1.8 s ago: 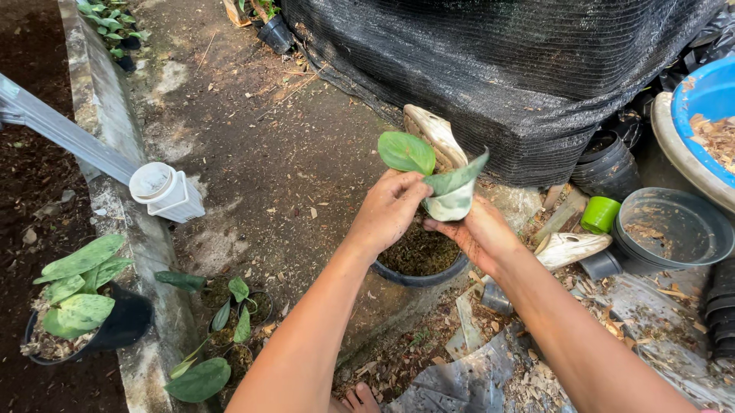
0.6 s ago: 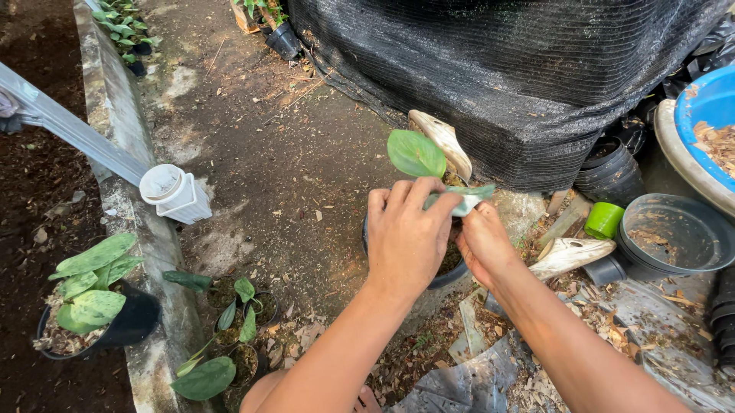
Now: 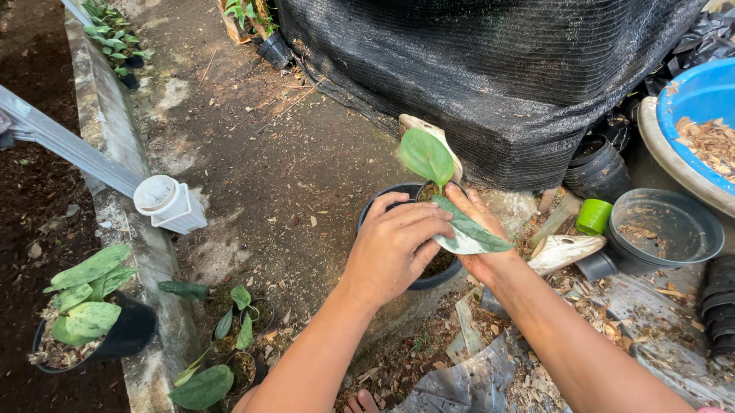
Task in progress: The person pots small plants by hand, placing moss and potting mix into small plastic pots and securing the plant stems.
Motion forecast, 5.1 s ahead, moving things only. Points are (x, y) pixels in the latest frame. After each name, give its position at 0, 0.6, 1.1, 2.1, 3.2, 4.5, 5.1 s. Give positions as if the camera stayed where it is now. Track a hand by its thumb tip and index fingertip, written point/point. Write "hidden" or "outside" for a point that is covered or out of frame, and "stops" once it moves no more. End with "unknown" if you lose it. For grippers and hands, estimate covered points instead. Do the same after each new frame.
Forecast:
small black pot with two-leaf variegated plant: (442, 201) (453, 195) (464, 191) (457, 192) (437, 205) (435, 204) (443, 207)
left hand: (438, 245)/(447, 233) (422, 248)/(448, 226) (443, 213)/(446, 224) (433, 205)/(434, 180) (428, 218)/(427, 198) (438, 221)/(428, 200) (441, 213)/(429, 199)
right hand: (454, 187)/(450, 182) (464, 185)/(467, 179) (475, 181)/(483, 170) (473, 185)/(460, 180) (455, 195)/(439, 197) (456, 208)/(443, 212) (471, 202)/(457, 207)

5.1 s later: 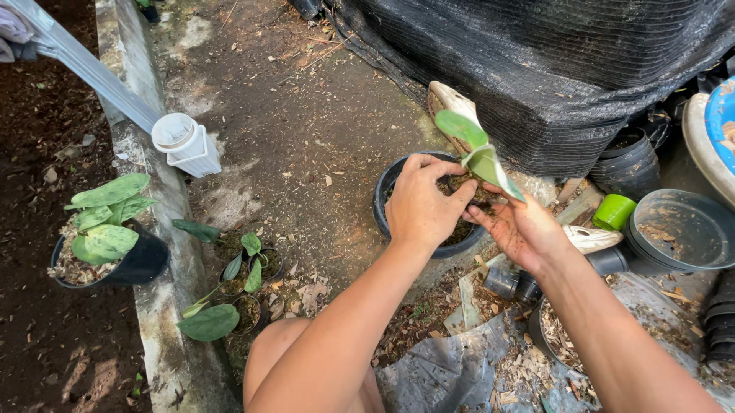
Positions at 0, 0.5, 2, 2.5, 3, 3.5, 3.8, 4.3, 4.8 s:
pinch of moss: hidden hidden hidden (404, 201) (430, 169) hidden hidden hidden hidden
left hand: (473, 186)/(462, 170) (482, 198)/(480, 184) (458, 180)/(464, 165) (405, 224)/(408, 220) (437, 178)/(438, 166) (464, 191)/(467, 170) (464, 189)/(469, 177) (450, 190)/(470, 177) (458, 183)/(459, 166)
right hand: (501, 180)/(485, 184) (501, 182)/(484, 177) (484, 180)/(470, 174) (501, 181)/(482, 178) (499, 187)/(481, 185) (482, 183)/(472, 177) (477, 180)/(471, 171) (486, 179)/(476, 174) (484, 181)/(472, 176)

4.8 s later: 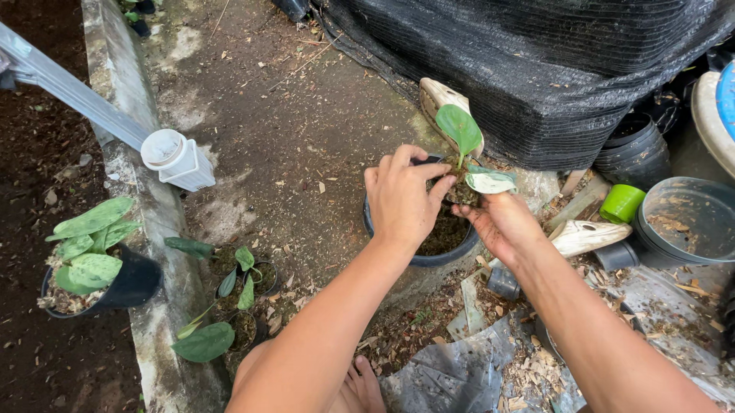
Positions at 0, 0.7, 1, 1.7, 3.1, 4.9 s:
small black pot with two-leaf variegated plant: (464, 181) (462, 182) (459, 182) (450, 180) (271, 179) (274, 235)
left hand: (449, 184)/(448, 167) (449, 186)/(459, 174) (442, 192)/(456, 182) (425, 190)/(430, 176) (246, 194)/(257, 184) (292, 160)/(301, 136)
right hand: (479, 179)/(466, 174) (471, 182)/(464, 175) (463, 186)/(462, 177) (470, 182)/(460, 175) (465, 162)/(460, 153) outside

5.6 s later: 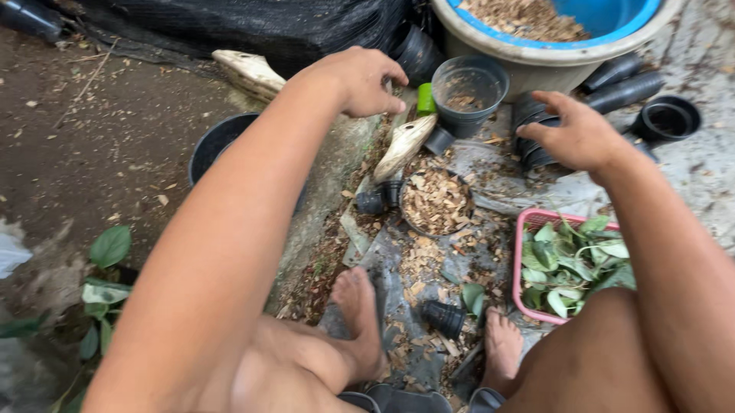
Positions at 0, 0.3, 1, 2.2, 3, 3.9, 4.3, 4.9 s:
small black plastic pot: (454, 321) (454, 321) (454, 321) (454, 321) (454, 321) (446, 333) (483, 281) (513, 151)
short stack of small black plastic pots: (438, 315) (438, 315) (438, 315) (438, 315) (438, 315) (472, 306) (489, 301) (525, 169)
green leaf cutting: (472, 298) (472, 298) (469, 292) (511, 321) hidden hidden hidden hidden
left hand: (399, 110)/(400, 78) (428, 113)/(429, 92) (458, 338)/(468, 327) (500, 309)/(506, 311) (442, 282)/(452, 283) (448, 359)/(451, 314) (494, 279)/(472, 277) (544, 120)/(515, 148)
right hand: (522, 134)/(536, 94) (533, 148)/(544, 113) (639, 244)/(656, 228) (614, 258)/(623, 249) (635, 261)/(644, 252) (606, 238)/(612, 225) (570, 250)/(579, 222) (496, 190)/(527, 175)

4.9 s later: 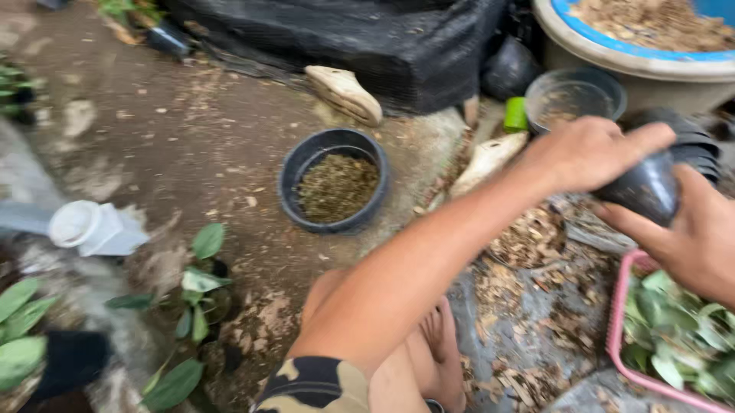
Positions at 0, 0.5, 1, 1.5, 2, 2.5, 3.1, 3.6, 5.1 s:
small black plastic pot: (632, 172) (591, 127) (608, 155) (596, 155) (470, 114) (487, 147) (543, 164) (548, 151) (513, 137)
short stack of small black plastic pots: (647, 193) (610, 146) (617, 171) (608, 165) (679, 209) (546, 322) (549, 306) stops
left hand: (676, 138)/(629, 168) (617, 82)/(584, 118) (636, 124)/(603, 138) (644, 122)/(610, 143) (473, 57)/(472, 77) (493, 106)/(492, 145) (544, 205)/(569, 124) (536, 196)/(557, 128) (506, 175)/(514, 111)
right hand: (603, 214)/(644, 200) (572, 166)/(614, 158) (579, 195)/(635, 117) (575, 193)/(631, 155) (656, 239)/(709, 188) (535, 348)/(560, 296) (573, 168)/(538, 172) (596, 160)/(555, 154) (521, 242)/(508, 231)

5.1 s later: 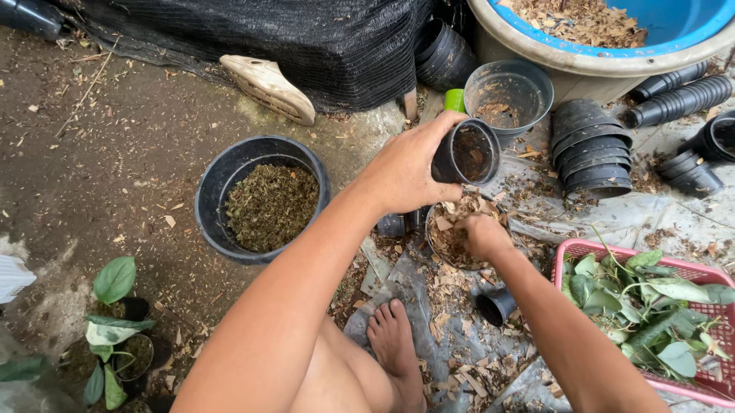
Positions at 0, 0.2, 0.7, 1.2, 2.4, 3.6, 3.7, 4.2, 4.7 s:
small black plastic pot: (466, 153) (461, 151) (463, 181) (480, 210) (459, 210) (429, 214) (427, 215) (434, 217) (444, 217)
handful of dry leaf potting mix: (462, 235) (471, 227) (507, 200) (485, 206) (473, 206) hidden hidden hidden hidden
left hand: (460, 195)/(467, 123) (457, 193)/(460, 123) (461, 220)/(446, 168) (480, 244)/(457, 199) (472, 232)/(441, 195) (446, 232)/(415, 197) (444, 231)/(413, 197) (448, 238)/(420, 203) (460, 242)/(434, 200)
right hand: (471, 243)/(458, 231) (468, 237)/(463, 215) (496, 209)/(496, 194) (486, 218)/(482, 187) (512, 212)/(512, 214) (457, 252)/(449, 237) (461, 247)/(450, 229) (480, 224)/(482, 199) (462, 218)/(453, 208)

